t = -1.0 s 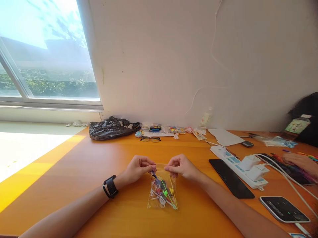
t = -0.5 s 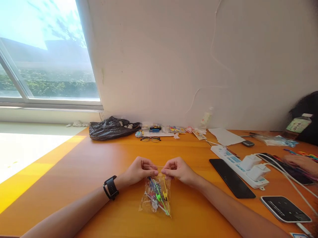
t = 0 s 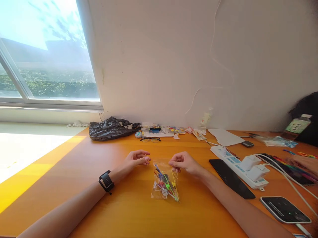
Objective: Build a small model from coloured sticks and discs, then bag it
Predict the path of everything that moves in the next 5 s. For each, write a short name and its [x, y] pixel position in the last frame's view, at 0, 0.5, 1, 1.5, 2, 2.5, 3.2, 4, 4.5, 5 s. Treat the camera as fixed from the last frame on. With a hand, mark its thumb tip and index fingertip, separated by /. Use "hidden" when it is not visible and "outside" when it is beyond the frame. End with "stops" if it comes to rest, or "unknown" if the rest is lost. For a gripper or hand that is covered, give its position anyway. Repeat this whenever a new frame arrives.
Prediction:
clear plastic bag of coloured sticks and discs: [165, 183] [160, 189] [161, 192] [161, 190] [161, 186] [161, 187] [161, 194] [159, 191] [163, 188] [164, 193]
left hand: [151, 159]/[150, 156] [158, 169]/[152, 177] [159, 171]/[153, 179] [157, 168]/[154, 171] [154, 164]/[151, 168] [157, 166]/[155, 165] [158, 168]/[156, 173] [156, 168]/[153, 169] [156, 169]/[155, 171] [160, 170]/[158, 174]
right hand: [169, 163]/[172, 166] [166, 170]/[167, 170] [164, 171]/[167, 174] [168, 169]/[166, 173] [168, 167]/[162, 166] [162, 165]/[160, 166] [160, 169]/[160, 173] [166, 170]/[163, 168] [167, 168]/[164, 166] [162, 167]/[159, 171]

